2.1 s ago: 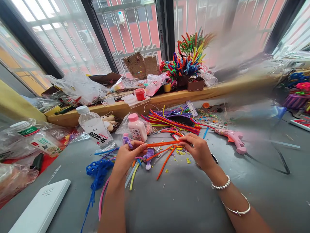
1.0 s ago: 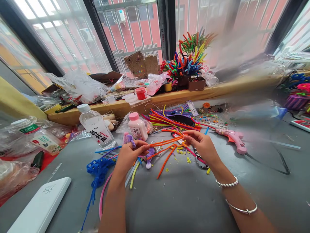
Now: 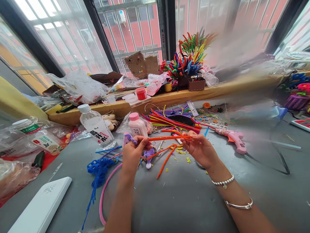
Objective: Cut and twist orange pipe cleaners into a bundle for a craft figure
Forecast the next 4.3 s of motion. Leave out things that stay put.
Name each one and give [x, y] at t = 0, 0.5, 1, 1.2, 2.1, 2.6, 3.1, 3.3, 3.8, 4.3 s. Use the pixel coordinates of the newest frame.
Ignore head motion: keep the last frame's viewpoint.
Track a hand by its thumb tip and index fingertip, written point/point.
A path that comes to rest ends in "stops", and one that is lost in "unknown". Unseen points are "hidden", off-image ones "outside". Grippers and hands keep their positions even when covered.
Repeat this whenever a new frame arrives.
orange pipe cleaner: [167, 138] [172, 145] [173, 143] [171, 145] [169, 141] [171, 143] [173, 142] [167, 133] [161, 128] [160, 126]
black-handled scissors: [198, 159] [198, 159] [198, 159] [198, 159] [198, 159] [198, 159] [198, 159] [198, 159] [199, 150] [205, 146]
left hand: [150, 139]/[148, 142] [160, 145]/[159, 146] [157, 143]/[156, 145] [159, 144]/[157, 145] [153, 139]/[154, 141] [158, 144]/[158, 144] [161, 152]/[159, 154] [157, 145]/[154, 149] [154, 141]/[151, 144] [153, 140]/[151, 143]
right hand: [191, 137]/[193, 138] [174, 148]/[174, 140] [190, 132]/[188, 130] [176, 145]/[175, 136] [184, 135]/[188, 147] [184, 137]/[184, 143] [190, 129]/[188, 128] [194, 141]/[199, 144] [199, 156]/[201, 156] [201, 149]/[203, 155]

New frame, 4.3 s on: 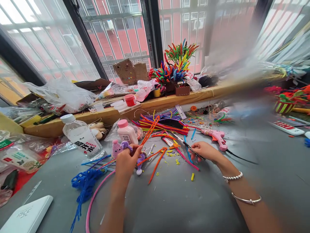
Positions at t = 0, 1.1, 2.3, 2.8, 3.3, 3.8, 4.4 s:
orange pipe cleaner: [150, 132] [148, 128] [159, 130] [160, 130] [158, 129] [170, 134] [166, 141]
black-handled scissors: [189, 148] [175, 146] [185, 135] [187, 136] [185, 138] [187, 136] [185, 138]
left hand: [143, 146]/[141, 150] [141, 145]/[139, 149] [145, 146]/[145, 148] [146, 146]/[146, 149] [144, 147]/[144, 149] [157, 152]/[156, 154] [152, 149]/[151, 152]
right hand: [189, 151]/[191, 156] [201, 158]/[176, 159] [203, 149]/[189, 154] [215, 149]/[192, 158] [211, 153]/[190, 161] [215, 152]/[190, 159] [201, 150]/[189, 155]

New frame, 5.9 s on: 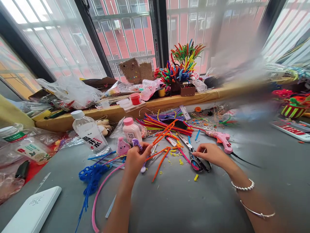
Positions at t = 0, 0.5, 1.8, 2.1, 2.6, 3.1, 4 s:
orange pipe cleaner: [164, 133] [177, 141] [169, 134] [169, 135] [171, 142] [171, 146] [173, 150]
orange pipe cleaner: [167, 134] [180, 146] [174, 148] [166, 149] [171, 148] [172, 152] [168, 162]
left hand: [153, 146]/[151, 149] [166, 153]/[163, 159] [160, 147]/[158, 152] [159, 148]/[157, 153] [161, 150]/[159, 155] [161, 152]/[160, 157] [164, 151]/[163, 152]
right hand: [192, 153]/[197, 156] [188, 158]/[181, 152] [184, 145]/[182, 145] [173, 136]/[170, 139] [182, 134]/[181, 135] [179, 138]/[177, 138] [177, 138]/[178, 139]

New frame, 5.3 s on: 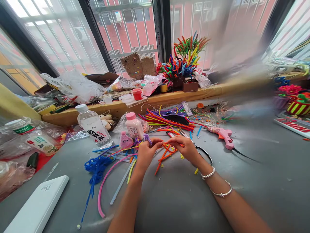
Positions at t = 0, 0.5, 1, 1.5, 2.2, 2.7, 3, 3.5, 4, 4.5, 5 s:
orange pipe cleaner: [166, 145] [166, 145] [165, 143] [166, 143] [165, 141] [165, 141] [165, 141] [165, 140] [166, 144] [157, 138] [147, 135]
left hand: [164, 143]/[163, 142] [164, 143]/[163, 144] [159, 140]/[159, 142] [160, 140]/[159, 142] [159, 139]/[157, 141] [158, 139]/[158, 141] [158, 139]/[157, 141] [158, 139]/[157, 141] [167, 146]/[168, 144] [160, 141]/[159, 140] [151, 137]/[151, 136]
right hand: [170, 143]/[166, 144] [170, 143]/[166, 143] [167, 150]/[165, 140] [169, 146]/[166, 144] [171, 144]/[169, 141] [171, 142]/[170, 143] [172, 142]/[171, 143] [172, 139]/[172, 144] [171, 143]/[170, 145] [174, 152]/[173, 152] [175, 148]/[173, 148]

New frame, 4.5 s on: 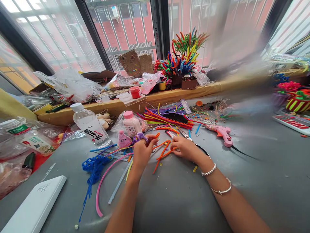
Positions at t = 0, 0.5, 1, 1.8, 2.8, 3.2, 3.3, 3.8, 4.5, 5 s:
orange pipe cleaner: [155, 137] [144, 134] [156, 140] [148, 140] [157, 147] [155, 141] [154, 139] [148, 137] [151, 138] [148, 138]
orange pipe cleaner: [167, 154] [167, 149] [178, 131] [167, 127] [177, 134] [175, 139] [175, 139] [167, 141] [164, 140] [164, 139]
left hand: [157, 139]/[157, 139] [149, 136]/[148, 135] [165, 142]/[165, 143] [158, 141]/[157, 143] [167, 149]/[164, 156] [163, 143]/[164, 147] [163, 142]/[163, 143] [157, 139]/[157, 134] [160, 141]/[159, 135] [156, 139]/[157, 140]
right hand: [173, 151]/[171, 151] [173, 147]/[171, 147] [175, 133]/[175, 135] [192, 123]/[190, 125] [181, 130]/[178, 129] [180, 130]/[180, 128] [179, 131]/[180, 129] [174, 136]/[169, 137] [173, 140]/[166, 139] [168, 144]/[165, 133]

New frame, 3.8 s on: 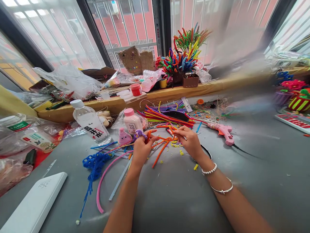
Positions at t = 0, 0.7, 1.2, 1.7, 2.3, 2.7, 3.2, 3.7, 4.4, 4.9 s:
left hand: [158, 137]/[158, 131] [161, 138]/[160, 133] [157, 136]/[158, 138] [156, 137]/[157, 138] [155, 137]/[156, 137] [155, 137]/[156, 137] [156, 138]/[156, 137] stops
right hand: [175, 134]/[170, 135] [174, 138]/[167, 137] [169, 142]/[166, 131] [169, 142]/[166, 135] [167, 144]/[167, 135] [168, 144]/[166, 135] [169, 143]/[167, 137] [171, 141]/[169, 138] [169, 143]/[167, 138] [170, 141]/[167, 140]

